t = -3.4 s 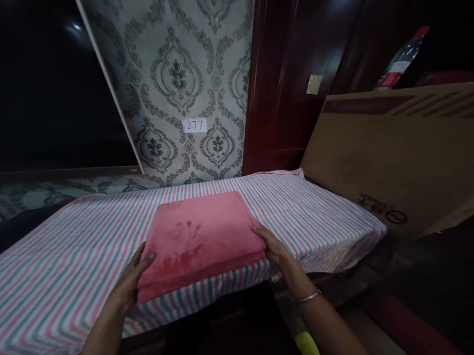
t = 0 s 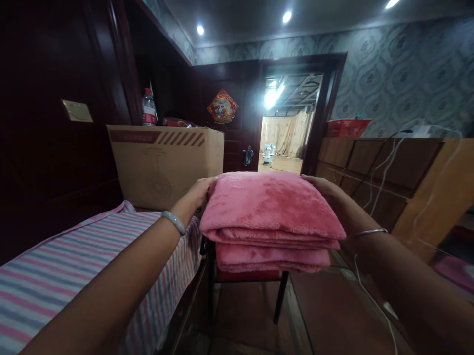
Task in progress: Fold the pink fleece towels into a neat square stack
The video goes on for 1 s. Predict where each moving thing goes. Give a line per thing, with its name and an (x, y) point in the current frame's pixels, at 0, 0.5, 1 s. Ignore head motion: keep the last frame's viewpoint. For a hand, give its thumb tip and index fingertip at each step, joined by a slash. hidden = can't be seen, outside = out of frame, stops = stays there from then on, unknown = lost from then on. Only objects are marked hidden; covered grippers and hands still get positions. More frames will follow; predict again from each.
right hand: (299, 176)/(297, 185) (299, 173)/(289, 170) outside

